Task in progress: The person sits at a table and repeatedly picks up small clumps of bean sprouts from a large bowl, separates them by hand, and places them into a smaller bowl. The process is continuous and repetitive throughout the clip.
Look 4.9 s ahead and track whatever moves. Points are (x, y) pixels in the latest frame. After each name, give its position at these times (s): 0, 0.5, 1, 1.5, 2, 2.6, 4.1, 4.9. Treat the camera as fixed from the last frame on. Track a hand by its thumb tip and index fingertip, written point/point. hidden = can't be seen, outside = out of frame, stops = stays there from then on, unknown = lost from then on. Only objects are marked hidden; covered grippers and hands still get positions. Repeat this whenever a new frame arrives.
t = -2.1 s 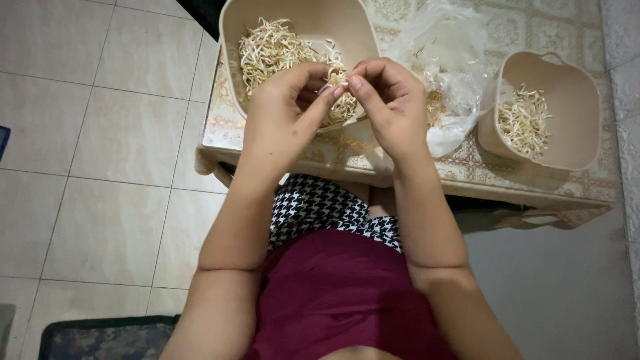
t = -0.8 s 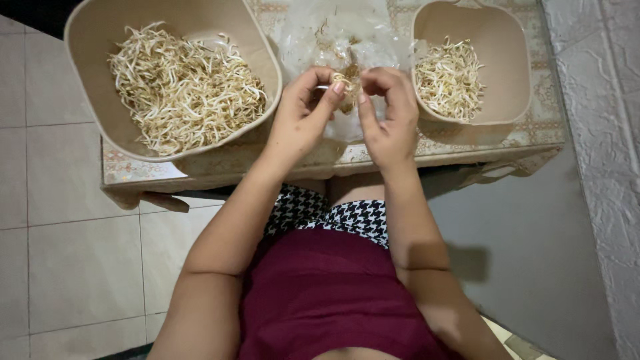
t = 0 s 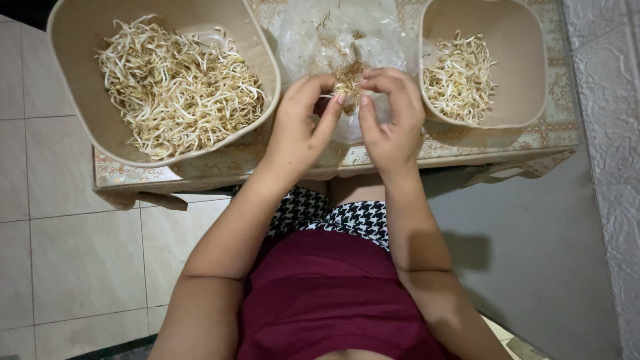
small clump of bean sprouts: (341, 91) (345, 94) (340, 74) (333, 82) (331, 89) (325, 90) (313, 86) (308, 83)
left hand: (341, 99)/(337, 88) (344, 104)/(340, 91) (329, 77)/(339, 79) (326, 91)/(335, 86) (328, 97)/(334, 90) (321, 95)/(329, 92) (312, 85)/(317, 78) (307, 90)/(311, 85)
right hand: (362, 94)/(365, 83) (352, 97)/(358, 90) (372, 99)/(380, 91) (329, 122)/(333, 101) (324, 109)/(330, 100) (339, 121)/(344, 115) (328, 114)/(335, 99) (357, 96)/(364, 75)

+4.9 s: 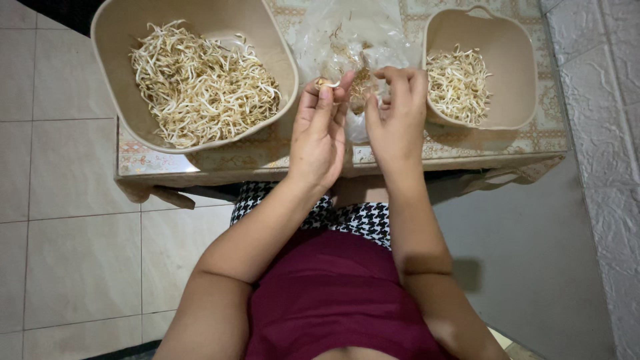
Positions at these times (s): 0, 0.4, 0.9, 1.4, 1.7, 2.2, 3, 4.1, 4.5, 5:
small clump of bean sprouts: (327, 83) (328, 84) (327, 82) (421, 54) hidden hidden hidden hidden hidden hidden
small clump of bean sprouts: hidden hidden hidden hidden hidden hidden hidden hidden (224, 78) (222, 94)
left hand: (326, 89)/(330, 84) (325, 84)/(331, 78) (326, 92)/(329, 87) (421, 67)/(420, 57) (489, 97)/(489, 88) (484, 95)/(497, 81) (211, 117)/(200, 92) (160, 131)/(146, 85) (171, 122)/(150, 84) (219, 102)/(209, 83)
right hand: (372, 97)/(379, 78) (341, 109)/(344, 94) (372, 86)/(373, 84) (385, 113)/(394, 88) (382, 107)/(385, 89) (384, 107)/(386, 92) (297, 120)/(296, 111) (242, 104)/(238, 87) (228, 81)/(224, 79) (238, 107)/(232, 93)

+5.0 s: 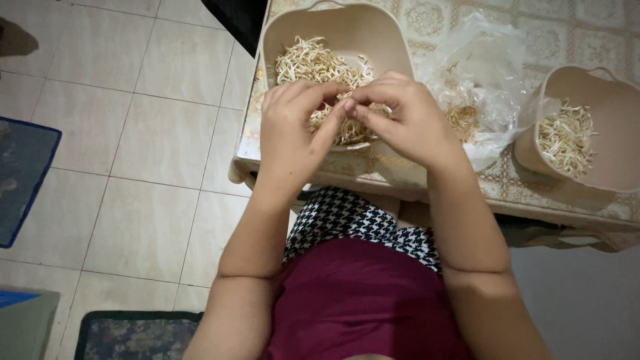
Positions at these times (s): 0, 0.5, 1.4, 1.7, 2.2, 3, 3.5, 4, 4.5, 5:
small clump of bean sprouts: (346, 100) (321, 95) (397, 106) (438, 104) (465, 113) (465, 102) (462, 110) (469, 114) (471, 116) (513, 105)
left hand: (348, 105)/(343, 88) (329, 97)/(324, 92) (398, 109)/(394, 106) (442, 107)/(437, 101) (466, 115)/(463, 107) (469, 105)/(465, 98) (467, 109)/(464, 105) (467, 118)/(464, 108) (470, 122)/(469, 111) (513, 109)/(512, 102)
right hand: (354, 113)/(349, 101) (370, 108)/(360, 101) (417, 115)/(423, 113) (462, 111)/(468, 98) (469, 125)/(480, 120) (483, 126)/(486, 112) (470, 122)/(477, 116) (482, 125)/(489, 111) (482, 117)/(489, 112) (470, 133)/(490, 103)

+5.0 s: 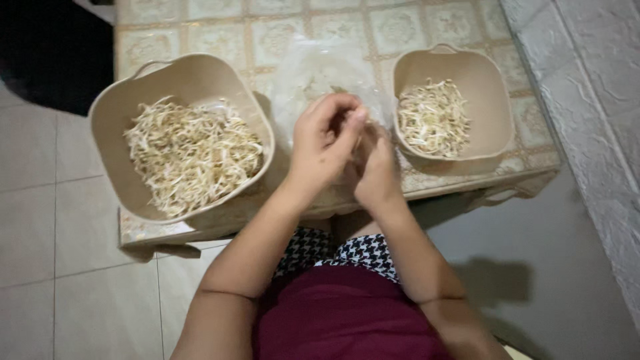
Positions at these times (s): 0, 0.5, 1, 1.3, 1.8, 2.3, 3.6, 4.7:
bean sprout: hidden hidden hidden hidden hidden hidden (235, 128) (311, 158)
left hand: (361, 116)/(360, 109) (422, 117)/(433, 107) (413, 114)/(421, 100) (345, 145)/(340, 133) (146, 189)/(132, 184) (143, 193)/(135, 185) (197, 165)/(197, 158) (302, 168)/(298, 161)
right hand: (340, 145)/(349, 112) (332, 152)/(342, 117) (327, 155)/(336, 118) (331, 157)/(333, 137) (236, 187)/(234, 174) (201, 182)/(189, 168) (242, 128)/(237, 127) (320, 159)/(324, 152)

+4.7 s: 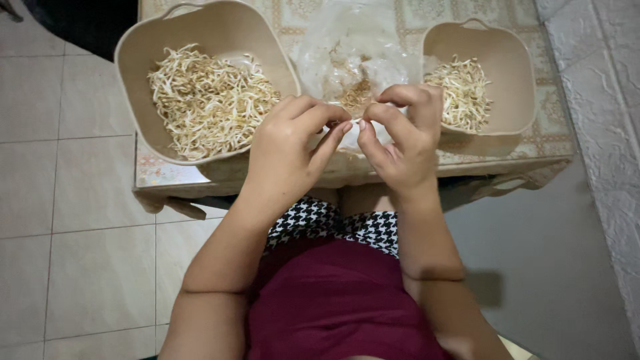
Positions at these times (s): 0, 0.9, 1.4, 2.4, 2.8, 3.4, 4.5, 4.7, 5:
bean sprout: hidden hidden hidden hidden (253, 73) (341, 104) (350, 120) (341, 121) (373, 111)
left hand: (347, 129)/(344, 121) (454, 101)/(485, 89) (354, 123)/(359, 101) (214, 126)/(208, 116) (222, 125)/(213, 112) (316, 126)/(316, 117) (341, 128)/(339, 121) (338, 125)/(337, 117) (363, 119)/(365, 106)
right hand: (362, 125)/(369, 117) (369, 115)/(393, 80) (360, 122)/(367, 114) (247, 82)/(252, 74) (258, 77)/(264, 74) (346, 106)/(351, 104) (361, 116)/(366, 112) (367, 107)/(371, 97) (378, 114)/(383, 97)

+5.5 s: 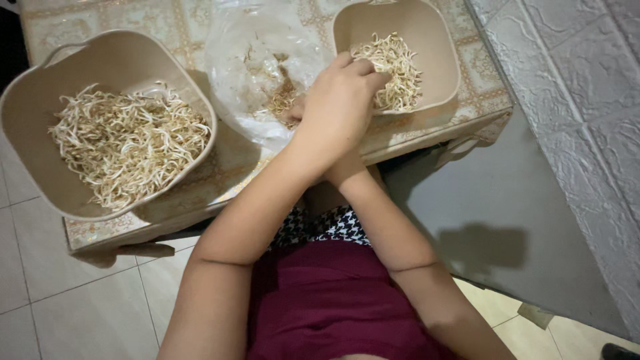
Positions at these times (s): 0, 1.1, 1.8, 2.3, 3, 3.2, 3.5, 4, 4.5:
few bean sprouts: hidden hidden (144, 143) (153, 137) (188, 137) (215, 130) (252, 124) (270, 120) (267, 120)
left hand: (370, 96)/(384, 81) (86, 188)/(71, 175) (88, 193)/(77, 184) (115, 181)/(97, 157) (175, 149)/(177, 145) (199, 140)/(200, 133) (237, 128)/(237, 122) (263, 122)/(259, 115) (262, 127)/(263, 122)
right hand: (300, 121)/(300, 98) (185, 150)/(172, 142) (150, 148)/(150, 139) (158, 150)/(161, 142) (204, 143)/(206, 137) (236, 133)/(235, 125) (265, 132)/(275, 119) (282, 128)/(282, 119) (281, 117)/(285, 115)

